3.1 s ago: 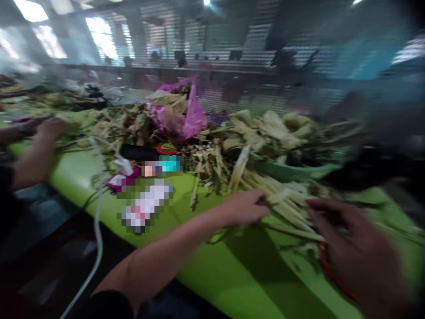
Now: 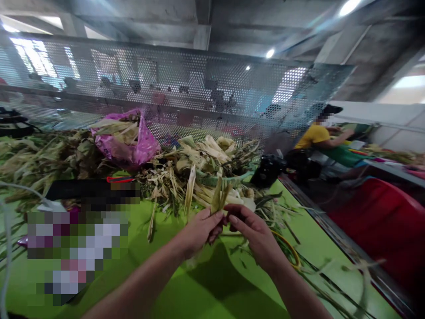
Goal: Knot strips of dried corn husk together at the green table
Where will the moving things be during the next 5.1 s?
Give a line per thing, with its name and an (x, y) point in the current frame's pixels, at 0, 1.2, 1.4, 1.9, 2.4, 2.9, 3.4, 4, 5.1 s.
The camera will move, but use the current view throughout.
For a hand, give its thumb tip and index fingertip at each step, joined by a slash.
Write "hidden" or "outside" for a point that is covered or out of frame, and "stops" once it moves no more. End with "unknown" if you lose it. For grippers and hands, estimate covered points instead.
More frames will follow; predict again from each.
folded corn husk bunch: (216, 206) (230, 215) (214, 205) (202, 195) (199, 193) (200, 194) (202, 195) (204, 197) (195, 193)
long pale corn husk strip: (230, 234) (230, 234) (230, 234) (232, 234) (223, 211) (222, 231) stops
left hand: (226, 210)/(223, 223) (230, 220)/(229, 230) (216, 206)/(215, 215) (205, 193)/(203, 204) (202, 191)/(201, 203) (203, 193)/(203, 205) (204, 194)/(204, 206) (207, 195)/(206, 208) (197, 190)/(202, 202)
right hand: (230, 215)/(226, 207) (231, 221)/(228, 213) (250, 206)/(246, 197) (262, 238)/(252, 229) (240, 207)/(236, 198) (254, 241)/(259, 243) (255, 234)/(263, 240) (250, 240)/(262, 246) (235, 211)/(227, 203)

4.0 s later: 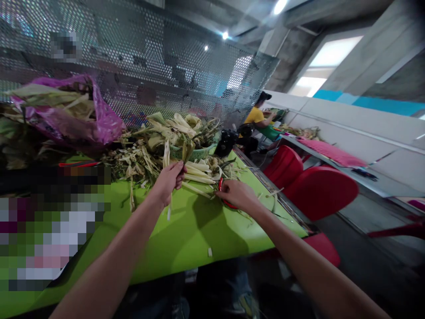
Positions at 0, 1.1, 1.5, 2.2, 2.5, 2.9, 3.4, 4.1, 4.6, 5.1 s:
folded corn husk bunch: (183, 162) (177, 157) (175, 155) (167, 154) (172, 159) (180, 162) (183, 165) (187, 172) (187, 176) (196, 172)
thin green tying strip: hidden (199, 160) (205, 150) (261, 159) (253, 166) (185, 173) (188, 176) (193, 171) (195, 174) (217, 175)
left hand: (186, 160)/(185, 172) (178, 154)/(183, 164) (177, 151)/(179, 163) (171, 151)/(172, 162) (174, 156)/(175, 167) (182, 160)/(182, 173) (186, 163)/(186, 174) (191, 169)/(188, 179) (184, 179)/(186, 184) (197, 173)/(196, 182)
right hand: (218, 191)/(226, 192) (211, 162)/(204, 160) (221, 152)/(213, 148) (276, 156)/(270, 151) (262, 165)/(259, 160) (189, 172)/(185, 166) (190, 174)/(192, 175) (195, 169)/(198, 171) (199, 173)/(199, 174) (199, 172)/(198, 175)

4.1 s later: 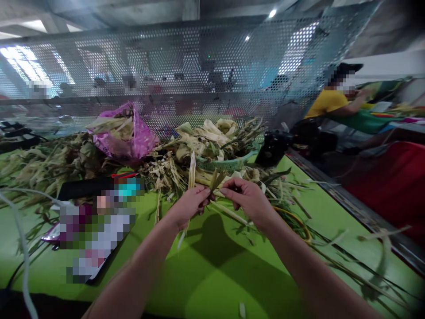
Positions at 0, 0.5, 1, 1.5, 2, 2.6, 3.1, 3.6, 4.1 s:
folded corn husk bunch: (210, 191) (211, 195) (218, 194) (201, 194) (204, 186) (213, 202) (219, 203) (207, 187) (205, 190)
thin green tying strip: (218, 191) (220, 195) (249, 200) (234, 193) (225, 187) (219, 200) (248, 213) (233, 197) (237, 185)
left hand: (214, 189)/(211, 200) (208, 198)/(209, 206) (218, 196)/(219, 207) (199, 197)/(198, 204) (204, 188)/(203, 197) (208, 204)/(209, 212) (217, 206)/(222, 214) (207, 188)/(209, 190) (203, 193)/(207, 194)
right hand: (219, 190)/(224, 191) (225, 194)/(224, 195) (223, 195)/(223, 197) (247, 178)/(247, 176) (232, 186)/(228, 175) (222, 197)/(219, 199) (224, 197)/(224, 199) (225, 208)/(224, 204) (263, 171)/(261, 172)

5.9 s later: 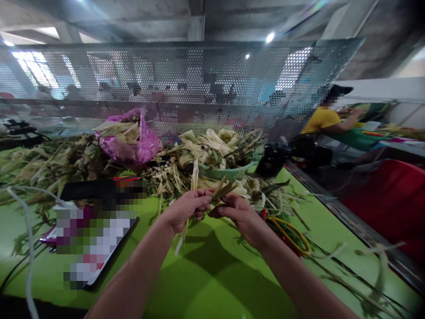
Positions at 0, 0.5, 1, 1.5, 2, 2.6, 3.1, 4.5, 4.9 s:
folded corn husk bunch: (212, 198) (207, 195) (209, 195) (214, 204) (212, 204) (213, 197) (212, 196) (200, 187) (214, 196)
thin green tying strip: (214, 207) (212, 203) (211, 202) hidden hidden (214, 200) (213, 200) (233, 182) (214, 200)
left hand: (215, 197)/(211, 199) (209, 196)/(205, 197) (205, 198)/(209, 198) (214, 207)/(215, 207) (207, 205)/(212, 209) (215, 198)/(213, 195) (207, 198)/(211, 197) (200, 190)/(200, 191) (212, 200)/(212, 200)
right hand: (217, 209)/(211, 195) (217, 204)/(216, 206) (217, 205)/(216, 208) (219, 203)/(219, 203) (221, 210)/(220, 219) (216, 203)/(218, 204) (217, 205)/(211, 208) (239, 191)/(239, 183) (217, 197)/(217, 198)

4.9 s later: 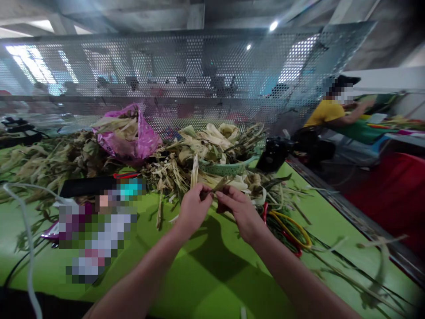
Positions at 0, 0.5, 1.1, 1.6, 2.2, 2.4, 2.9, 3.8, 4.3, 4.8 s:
folded corn husk bunch: (213, 191) (220, 196) (224, 195) (220, 196) (211, 204) (213, 206) (214, 214) (214, 211) stops
left hand: (211, 195)/(212, 195) (218, 204)/(217, 195) (216, 203)/(223, 201) (218, 195)/(216, 195) (213, 194)/(210, 194) (213, 199)/(215, 197) (222, 204)/(220, 202) (216, 198)/(214, 196) (213, 203)/(215, 197) (210, 199)/(218, 196)
right hand: (216, 192)/(217, 193) (223, 190)/(228, 198) (223, 191)/(230, 203) (222, 193)/(230, 203) (221, 204)/(225, 208) (220, 200)/(222, 204) (221, 197)/(221, 202) (223, 202)/(222, 203) (222, 201)/(221, 201) (222, 199)/(220, 198)

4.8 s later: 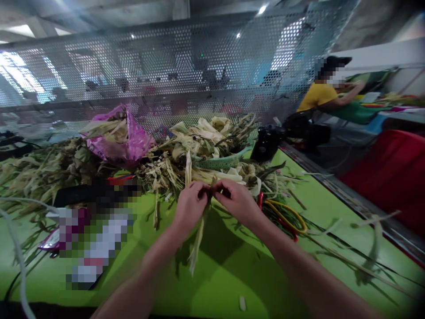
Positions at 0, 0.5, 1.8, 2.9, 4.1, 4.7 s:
left hand: (204, 194)/(212, 191) (208, 193)/(214, 192) (203, 184)/(200, 185) (201, 180)/(198, 183) (208, 188)/(203, 186) (211, 198)/(212, 196)
right hand: (216, 193)/(214, 193) (215, 195)/(213, 193) (217, 189)/(226, 192) (214, 185)/(220, 194) (220, 185)/(222, 187) (213, 193)/(215, 195)

